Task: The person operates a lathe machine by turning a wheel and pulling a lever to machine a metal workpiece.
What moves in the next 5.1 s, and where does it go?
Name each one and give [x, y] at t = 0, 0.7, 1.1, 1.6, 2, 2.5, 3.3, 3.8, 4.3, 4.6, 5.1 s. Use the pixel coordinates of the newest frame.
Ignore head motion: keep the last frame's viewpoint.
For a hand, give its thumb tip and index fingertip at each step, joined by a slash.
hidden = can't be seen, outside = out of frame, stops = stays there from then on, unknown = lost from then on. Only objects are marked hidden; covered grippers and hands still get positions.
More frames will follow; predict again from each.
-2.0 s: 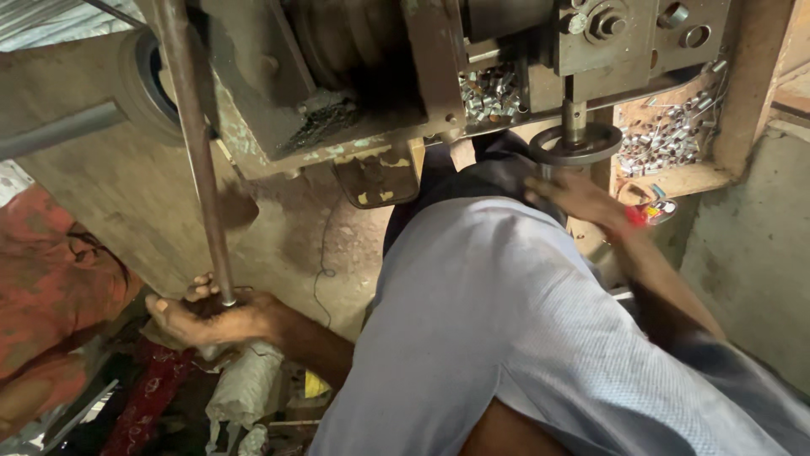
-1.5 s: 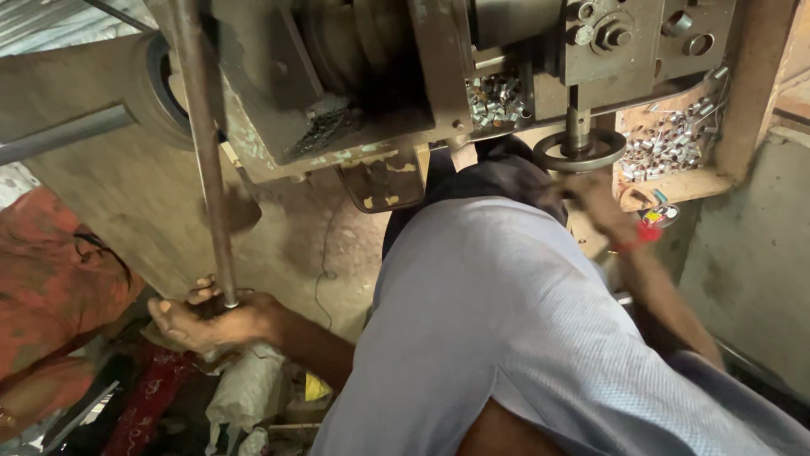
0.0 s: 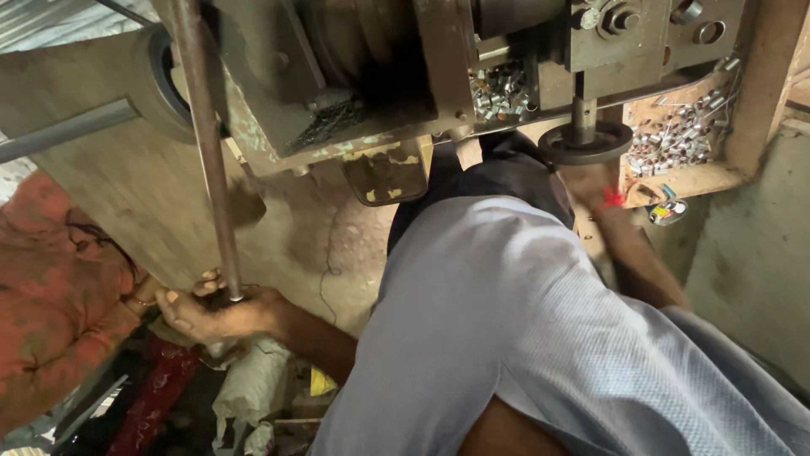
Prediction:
left hand: [178, 301]/[185, 289] [170, 316]/[152, 293] [170, 298]/[163, 281] [172, 306]/[169, 288] [177, 310]/[166, 288] [172, 310]/[162, 289] [184, 299]/[158, 288] [175, 309]/[160, 289] [177, 313]/[162, 285] [172, 309]/[161, 283] [157, 307]/[156, 280]
right hand: [551, 152]/[559, 156] [554, 167]/[547, 166] [548, 163]/[547, 159] [665, 124]/[609, 130] [630, 136]/[590, 147] [575, 172]/[564, 176] [559, 159]/[555, 143] [667, 126]/[608, 127] [554, 153]/[553, 159] [611, 162]/[601, 161] [546, 163]/[542, 165]

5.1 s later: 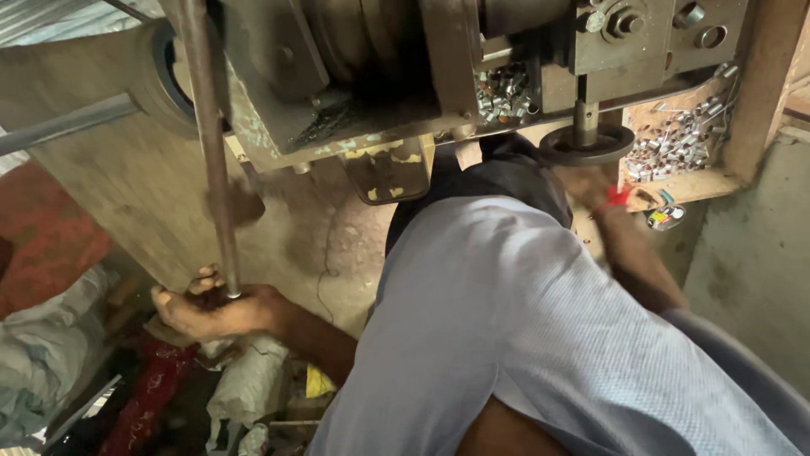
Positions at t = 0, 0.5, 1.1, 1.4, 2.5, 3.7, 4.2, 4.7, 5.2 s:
left hand: [156, 306]/[155, 279] [168, 312]/[159, 283] [174, 310]/[166, 287] [211, 287]/[172, 301] [201, 300]/[171, 299] [208, 283]/[180, 303] [215, 280]/[178, 303] [208, 278]/[175, 297] [207, 281]/[173, 301]
right hand: [545, 168]/[540, 170] [558, 165]/[550, 169] [664, 131]/[611, 132] [584, 158]/[569, 168] [610, 147]/[599, 136] [537, 164]/[541, 154] [564, 160]/[563, 162] [608, 159]/[603, 156] [662, 130]/[607, 131]

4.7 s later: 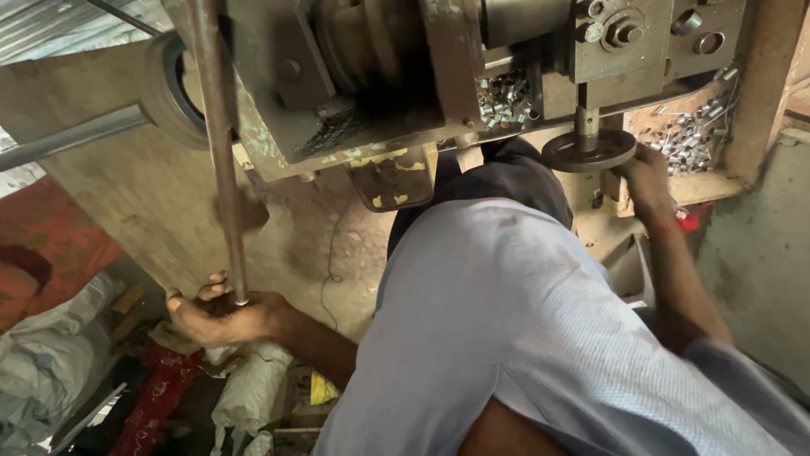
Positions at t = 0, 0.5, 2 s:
left hand: [209, 282]/[177, 300] [208, 284]/[175, 304] [185, 309]/[160, 295]
right hand: [606, 163]/[601, 160] [658, 135]/[605, 135] [540, 173]/[537, 183]

